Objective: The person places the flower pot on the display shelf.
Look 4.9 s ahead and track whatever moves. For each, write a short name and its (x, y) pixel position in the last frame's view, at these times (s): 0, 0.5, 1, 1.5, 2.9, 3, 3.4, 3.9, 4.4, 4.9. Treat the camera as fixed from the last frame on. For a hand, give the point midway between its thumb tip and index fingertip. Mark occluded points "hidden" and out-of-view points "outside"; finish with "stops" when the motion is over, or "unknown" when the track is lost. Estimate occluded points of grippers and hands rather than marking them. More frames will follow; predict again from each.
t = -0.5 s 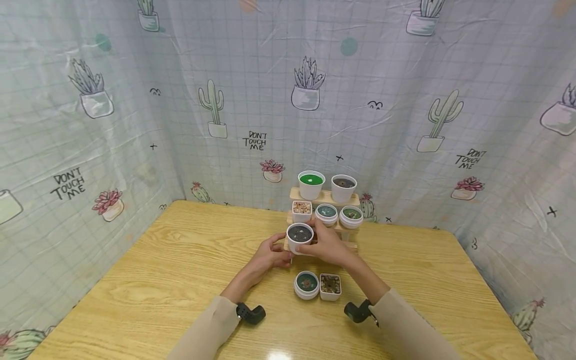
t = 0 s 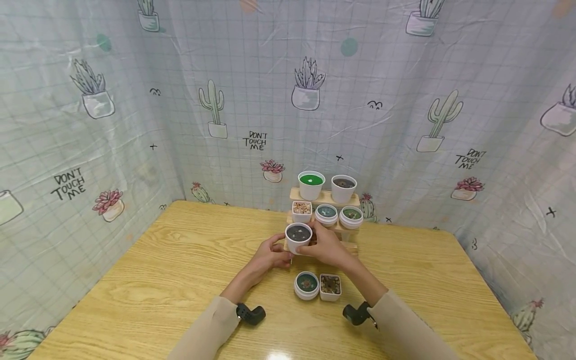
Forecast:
right hand: (298, 240) (297, 240) (297, 241) (300, 241) (327, 273) (326, 275) (325, 279) (325, 285) stops

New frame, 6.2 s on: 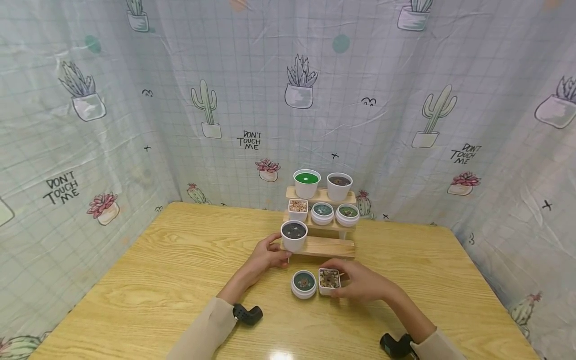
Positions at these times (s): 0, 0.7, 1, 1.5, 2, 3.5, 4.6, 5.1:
white square pot with brown pebbles: (329, 281) (329, 271) (327, 264) (325, 254) (324, 246) (320, 240) stops
right hand: (323, 282) (324, 271) (322, 265) (320, 255) (318, 247) (323, 240) (323, 241) (330, 247)

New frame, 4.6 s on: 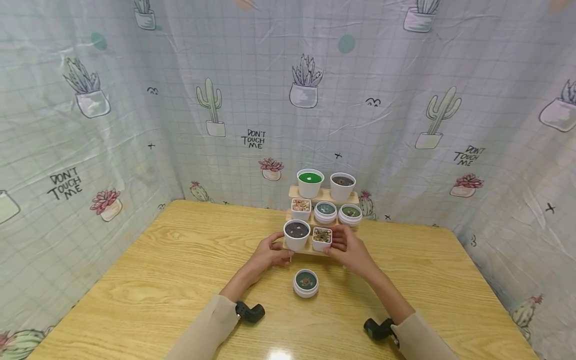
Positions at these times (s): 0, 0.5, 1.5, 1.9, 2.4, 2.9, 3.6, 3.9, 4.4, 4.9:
right hand: (325, 240) (332, 247) (318, 279) (310, 279) (301, 281) (299, 282) (300, 286) (300, 287) (302, 286) (306, 284)

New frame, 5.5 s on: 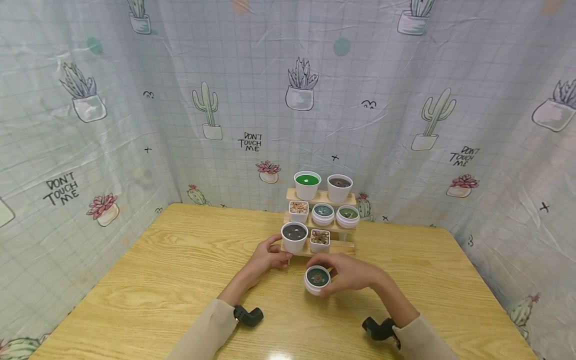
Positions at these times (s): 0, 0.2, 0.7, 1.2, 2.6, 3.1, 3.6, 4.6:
white ribbed bowl pot with dark teal filling: (318, 280) (320, 277) (329, 272) (340, 263) (348, 245) stops
right hand: (311, 282) (313, 280) (322, 275) (333, 263) (344, 246) stops

